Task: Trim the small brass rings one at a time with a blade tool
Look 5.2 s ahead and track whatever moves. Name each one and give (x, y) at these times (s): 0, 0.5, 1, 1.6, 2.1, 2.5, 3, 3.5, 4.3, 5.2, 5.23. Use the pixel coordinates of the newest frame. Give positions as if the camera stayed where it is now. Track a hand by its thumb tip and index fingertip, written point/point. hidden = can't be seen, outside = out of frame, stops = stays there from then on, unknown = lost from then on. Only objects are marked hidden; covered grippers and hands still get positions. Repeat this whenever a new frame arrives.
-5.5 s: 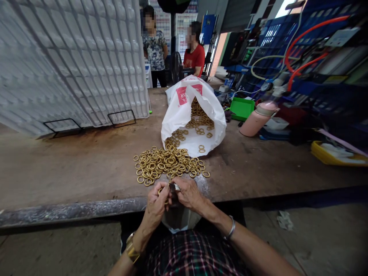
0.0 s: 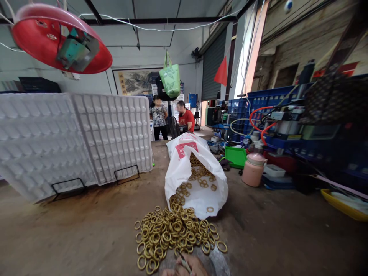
small blade tool: hidden hidden (187, 259) (188, 257) (186, 262) (187, 259) (188, 262) outside (203, 206) (195, 228) (194, 231)
brass ring: hidden hidden (178, 271) (179, 275) outside (176, 274) (176, 274) (175, 273) outside hidden hidden
brass ring: (210, 209) (210, 209) (210, 209) (210, 209) (210, 209) (210, 209) (210, 209) (210, 209) hidden (188, 228) (187, 231)

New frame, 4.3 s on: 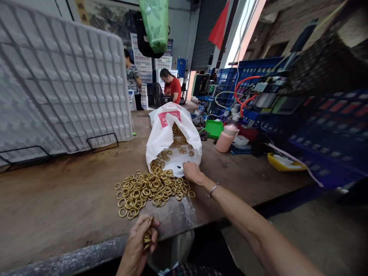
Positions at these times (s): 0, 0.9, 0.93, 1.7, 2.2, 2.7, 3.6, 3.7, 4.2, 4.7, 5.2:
small blade tool: (181, 168) (172, 184) (171, 186) (164, 201) (162, 204) (163, 204) (158, 217) (158, 217) (156, 214) (160, 208) (161, 207)
handful of brass rings: (147, 239) (144, 227) (144, 228) (143, 225) (142, 227) (148, 238) (149, 238) (149, 238) (148, 238) (147, 243) (147, 244)
brass ring: hidden (166, 184) (165, 187) (157, 213) (154, 213) (154, 214) (154, 211) (154, 212) (153, 209) (151, 217) (152, 219)
left hand: (153, 218)/(153, 222) (146, 211)/(147, 210) (146, 210)/(146, 212) (155, 213)/(157, 212) (155, 214)/(157, 217) (154, 215)/(155, 221) (152, 215)/(154, 219) (152, 216)/(154, 219) (152, 216)/(151, 225) (152, 218)/(151, 223) (153, 220)/(152, 224)
right hand: (186, 168)/(185, 168) (167, 186)/(165, 191) (166, 189)/(164, 194) (158, 213)/(157, 209) (155, 207)/(159, 215) (156, 207)/(157, 214) (161, 219)/(157, 218) (161, 219)/(157, 218) (161, 214)/(158, 211) (151, 210)/(151, 216) (152, 211)/(156, 221)

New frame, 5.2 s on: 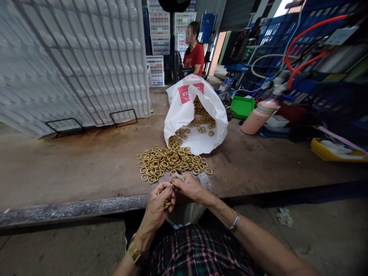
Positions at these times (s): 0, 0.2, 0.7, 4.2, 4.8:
small blade tool: (179, 177) (181, 176) (181, 178) (206, 174) (212, 178)
right hand: (171, 179)/(175, 187) (173, 178)/(175, 186) (174, 178)/(172, 183) (213, 180)/(205, 167) (207, 175)/(202, 176)

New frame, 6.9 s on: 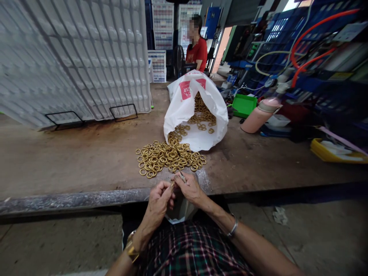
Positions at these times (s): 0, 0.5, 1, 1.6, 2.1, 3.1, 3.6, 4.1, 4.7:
small blade tool: (182, 177) (175, 187) (182, 172) (181, 170) (176, 166) (181, 168) (179, 168) (174, 177) (181, 169)
brass ring: (173, 185) (172, 182) (168, 187) (160, 192) (161, 192) hidden hidden hidden hidden
brass ring: hidden hidden hidden hidden hidden (170, 169) (169, 172) (170, 172) (171, 183)
left hand: (174, 185)/(173, 192) (173, 184)/(171, 190) (168, 187)/(169, 192) (162, 180)/(162, 185) (165, 179)/(164, 185) (169, 170)/(170, 174) (170, 172)/(170, 178) (170, 173)/(169, 179) (169, 179)/(170, 185)
right hand: (175, 177)/(173, 183) (178, 189)/(174, 187) (185, 174)/(181, 171) (183, 172)/(179, 169) (177, 168)/(175, 166) (173, 168)/(174, 175) (172, 167)/(175, 176) (177, 178)/(173, 179) (184, 172)/(179, 170)

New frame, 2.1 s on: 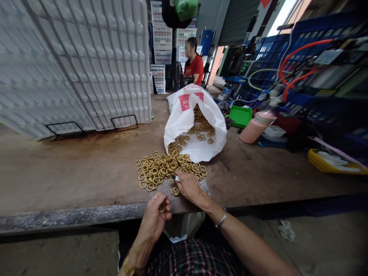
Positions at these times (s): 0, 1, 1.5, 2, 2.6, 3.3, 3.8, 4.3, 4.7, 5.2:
small blade tool: (177, 178) (182, 180) (180, 180) (175, 189) (182, 181) (174, 179) (183, 173) (180, 179) (180, 177) (178, 181)
brass ring: hidden (171, 182) (170, 185) (171, 184) (172, 197) (161, 197) hidden hidden hidden hidden
brass ring: hidden hidden hidden hidden hidden hidden (177, 172) (170, 183) (171, 185) (170, 187)
left hand: (166, 193)/(165, 199) (170, 183)/(171, 186) (172, 185)/(171, 191) (171, 186)/(171, 192) (171, 193)/(171, 200) (161, 189)/(162, 188) (166, 183)/(165, 183) (170, 184)/(169, 188) (170, 185)/(171, 189) (170, 186)/(170, 193)
right hand: (178, 180)/(176, 178) (174, 180)/(175, 188) (173, 180)/(176, 189) (178, 191)/(174, 192) (185, 184)/(180, 182) (178, 180)/(175, 178) (176, 173)/(175, 177) (173, 179)/(171, 179) (172, 177)/(172, 183) (172, 180)/(171, 187)

